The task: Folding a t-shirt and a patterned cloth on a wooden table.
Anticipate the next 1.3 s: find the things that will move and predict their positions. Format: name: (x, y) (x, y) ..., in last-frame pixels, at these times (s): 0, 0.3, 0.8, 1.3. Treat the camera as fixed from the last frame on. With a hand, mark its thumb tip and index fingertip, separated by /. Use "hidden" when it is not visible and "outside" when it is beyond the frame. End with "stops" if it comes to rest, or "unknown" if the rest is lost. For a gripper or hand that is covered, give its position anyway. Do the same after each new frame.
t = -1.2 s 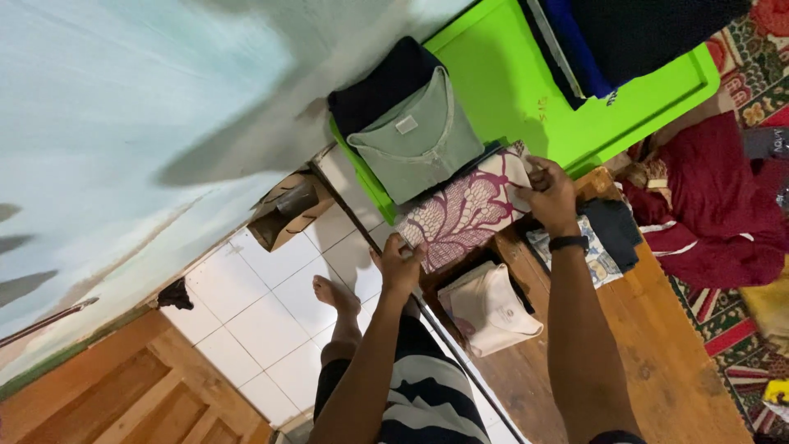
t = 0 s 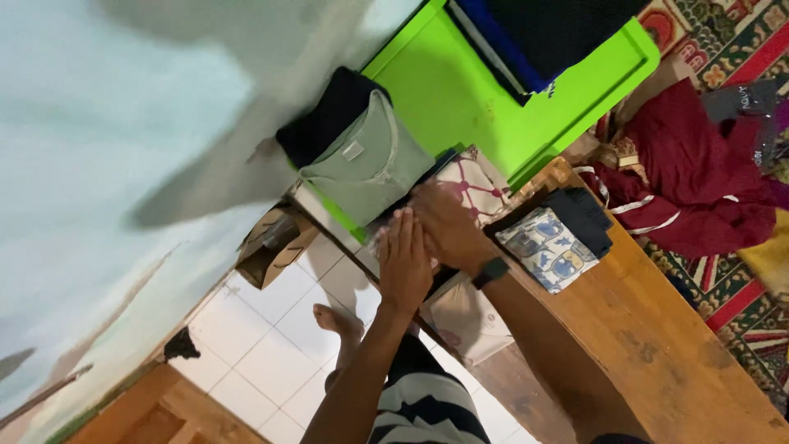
left hand: (432, 251)/(412, 218) (434, 252)/(415, 218) (432, 252)/(418, 219) (410, 281)/(418, 246)
right hand: (437, 213)/(435, 182) (424, 207)/(430, 176) (420, 204)/(433, 169) (436, 204)/(448, 176)

